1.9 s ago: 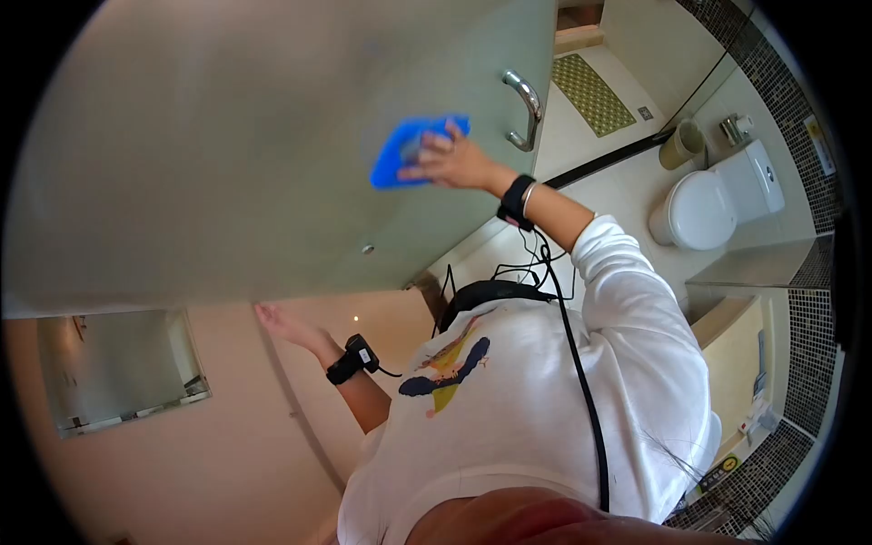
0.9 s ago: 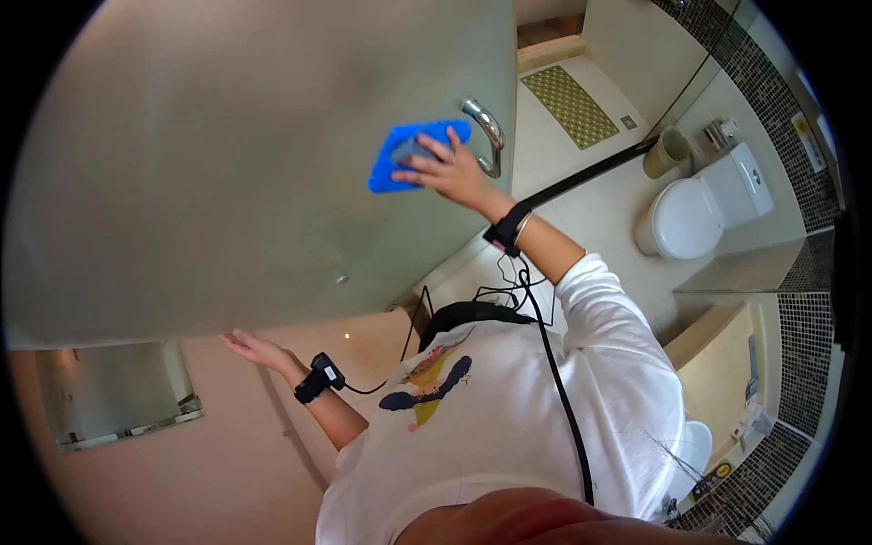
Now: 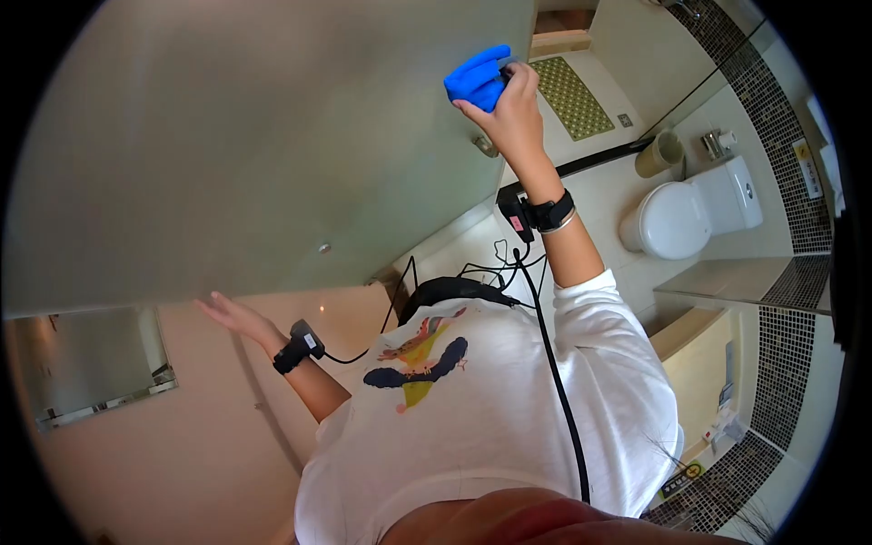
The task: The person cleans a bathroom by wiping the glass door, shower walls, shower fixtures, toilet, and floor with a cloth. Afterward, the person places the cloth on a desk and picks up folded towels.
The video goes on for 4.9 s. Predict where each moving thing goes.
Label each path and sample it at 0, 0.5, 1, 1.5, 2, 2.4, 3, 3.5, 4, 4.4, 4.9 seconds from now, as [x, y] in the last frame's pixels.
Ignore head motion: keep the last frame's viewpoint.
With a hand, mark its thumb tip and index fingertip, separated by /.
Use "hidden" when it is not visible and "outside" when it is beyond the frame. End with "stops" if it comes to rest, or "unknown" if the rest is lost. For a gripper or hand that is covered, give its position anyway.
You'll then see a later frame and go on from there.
blue and gray cleaning cloth: [478, 78] [496, 96] [510, 132] [529, 170] [440, 147] [484, 142] [375, 248] [304, 279] [230, 314] [254, 270] [263, 329]
left hand: [212, 289]/[196, 296] [215, 289]/[198, 294] [214, 287]/[191, 294] [218, 283]/[196, 291] [207, 300]/[201, 295] [207, 314]/[198, 297] [218, 316]/[215, 267] [223, 295]/[217, 268] [231, 317]/[204, 296] [260, 294]/[232, 280] [282, 319]/[253, 306]
right hand: [461, 97]/[510, 62] [479, 117]/[517, 93] [480, 141]/[522, 130] [537, 155]/[536, 155] [434, 143]/[462, 114] [511, 122]/[514, 113] [359, 253]/[388, 236] [282, 295]/[283, 269] [182, 315]/[155, 298] [232, 295]/[203, 291] [244, 336]/[225, 323]

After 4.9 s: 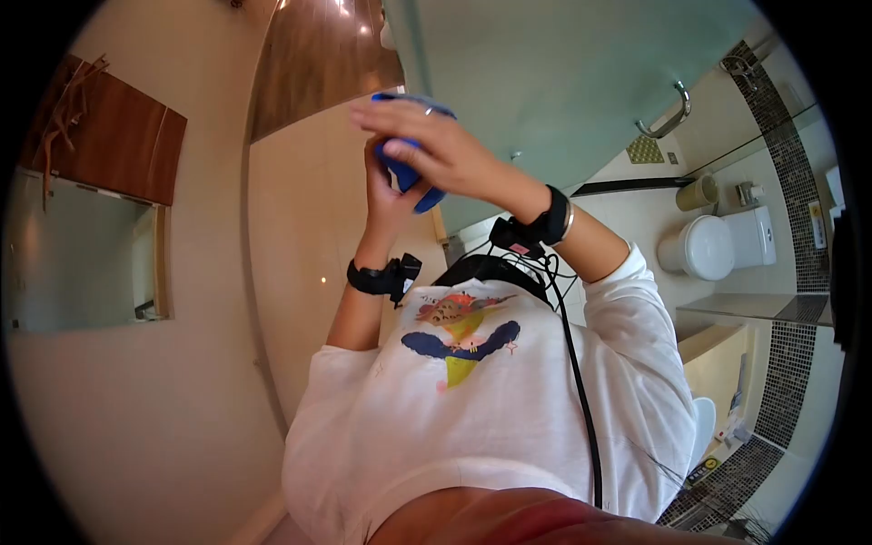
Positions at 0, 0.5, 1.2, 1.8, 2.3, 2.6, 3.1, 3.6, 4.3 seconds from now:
blue and gray cleaning cloth: [411, 150] [458, 145] [515, 172] [449, 206] [485, 200] [507, 209] [631, 94] [589, 107] [611, 137]
left hand: [430, 158]/[394, 122] [405, 127]/[414, 109] [478, 183]/[459, 148] [478, 165]/[466, 144] [500, 154]/[502, 143] [541, 168]/[557, 157] [335, 41]/[332, 25] [321, 48]/[334, 33] [279, 82]/[281, 74]
right hand: [395, 134]/[367, 102] [507, 154]/[504, 115] [539, 153]/[555, 120] [484, 191]/[486, 158] [523, 141]/[502, 155] [528, 162]/[493, 171] [635, 64]/[687, 74] [587, 92]/[612, 96] [624, 137]/[621, 142]

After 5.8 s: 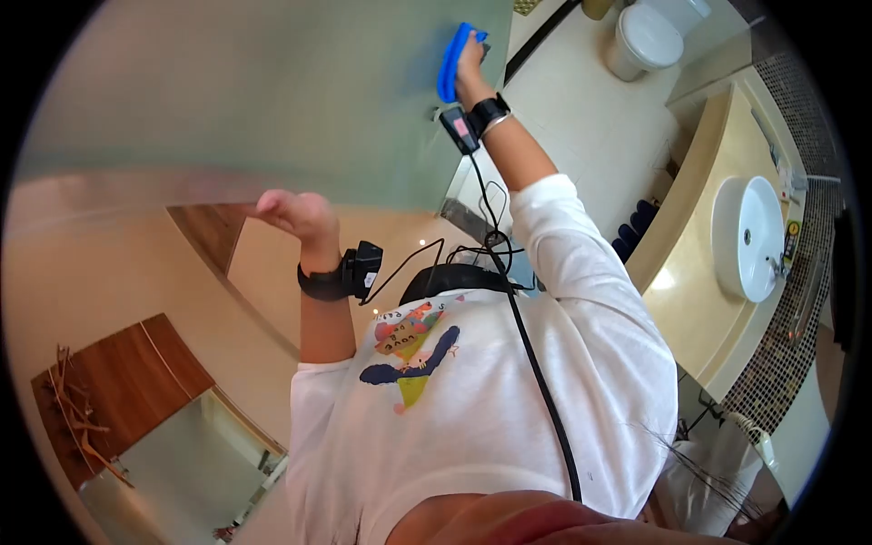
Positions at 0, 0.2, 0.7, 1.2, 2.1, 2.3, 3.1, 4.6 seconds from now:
blue and gray cleaning cloth: [458, 60] [449, 93] [413, 179] [422, 176] [448, 161] [444, 173] [468, 106] [441, 157]
left hand: [260, 197]/[222, 175] [260, 197]/[221, 172] [248, 201]/[229, 153] [210, 262]/[194, 230] unknown
right hand: [475, 31]/[465, 35] [459, 72]/[460, 69] [420, 158]/[415, 162] [437, 147]/[425, 155] [457, 137]/[446, 153] [458, 141]/[444, 159] [486, 91]/[469, 99] [451, 127]/[440, 141]

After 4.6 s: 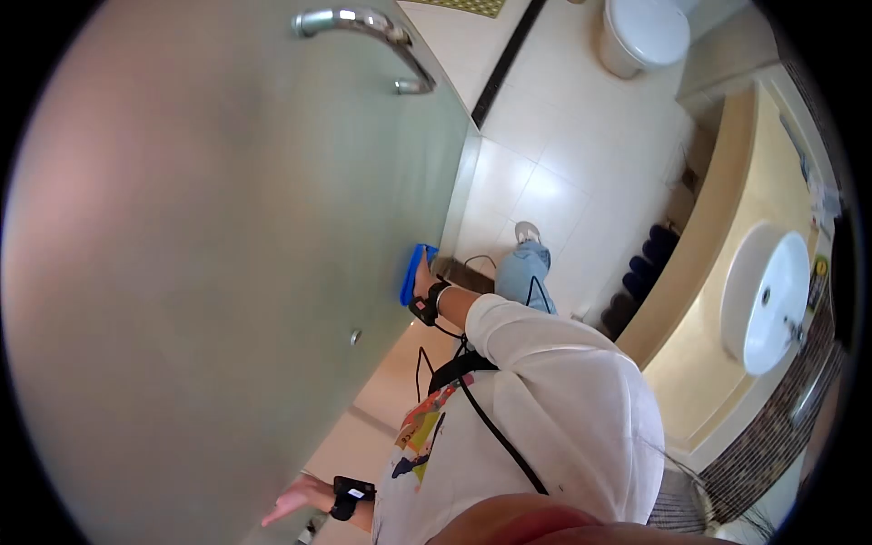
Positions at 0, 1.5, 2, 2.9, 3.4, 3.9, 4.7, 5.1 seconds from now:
blue and gray cleaning cloth: [416, 272] [405, 322] [438, 212] [456, 129] [518, 241] [669, 146] outside hidden
left hand: [258, 518]/[239, 489] [247, 494]/[234, 475] [253, 475]/[243, 461] [280, 440]/[275, 446] [429, 249]/[395, 211] [627, 117]/[599, 69] outside unknown
right hand: [417, 239]/[413, 247] [408, 301]/[396, 306] [443, 193]/[433, 195] [518, 90]/[465, 93] [662, 178]/[610, 172] [734, 81]/[686, 75] unknown

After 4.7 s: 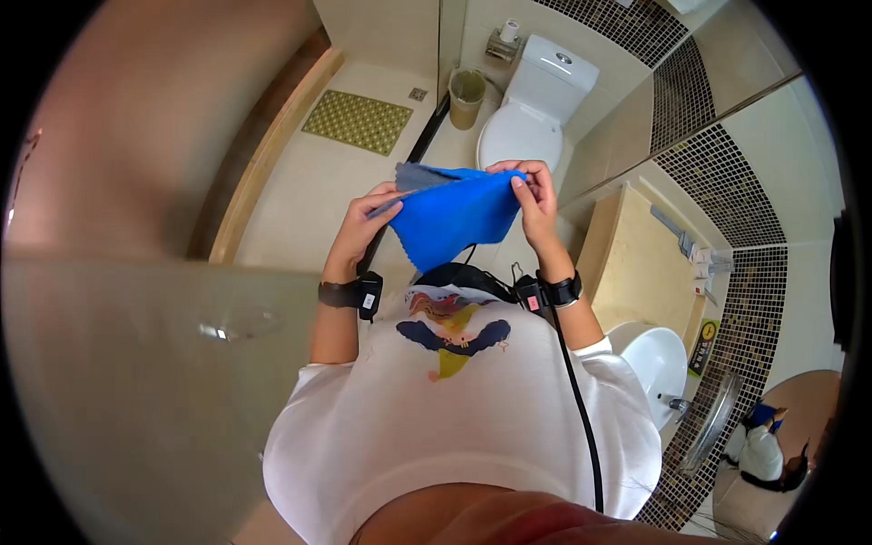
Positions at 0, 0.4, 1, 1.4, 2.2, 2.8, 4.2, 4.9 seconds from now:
blue and gray cleaning cloth: [452, 213] [432, 97] outside [400, 5] outside outside hidden outside
left hand: [403, 204]/[411, 191] [403, 83]/[405, 73] outside [368, 0]/[377, 2] outside outside unknown
right hand: [516, 177]/[518, 171] [522, 101]/[518, 95] outside outside outside unknown

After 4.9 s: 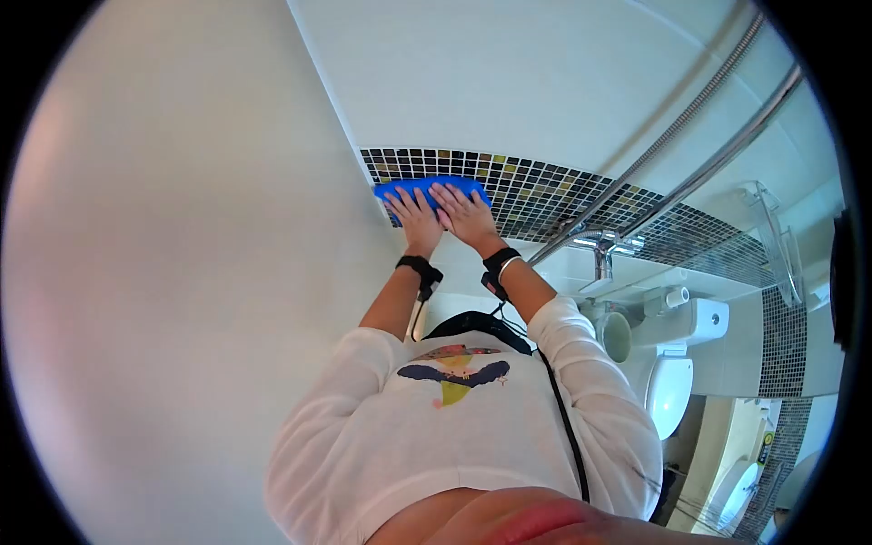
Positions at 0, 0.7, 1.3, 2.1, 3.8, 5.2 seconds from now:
blue and gray cleaning cloth: [433, 195] outside hidden [468, 110] [508, 205] [653, 303]

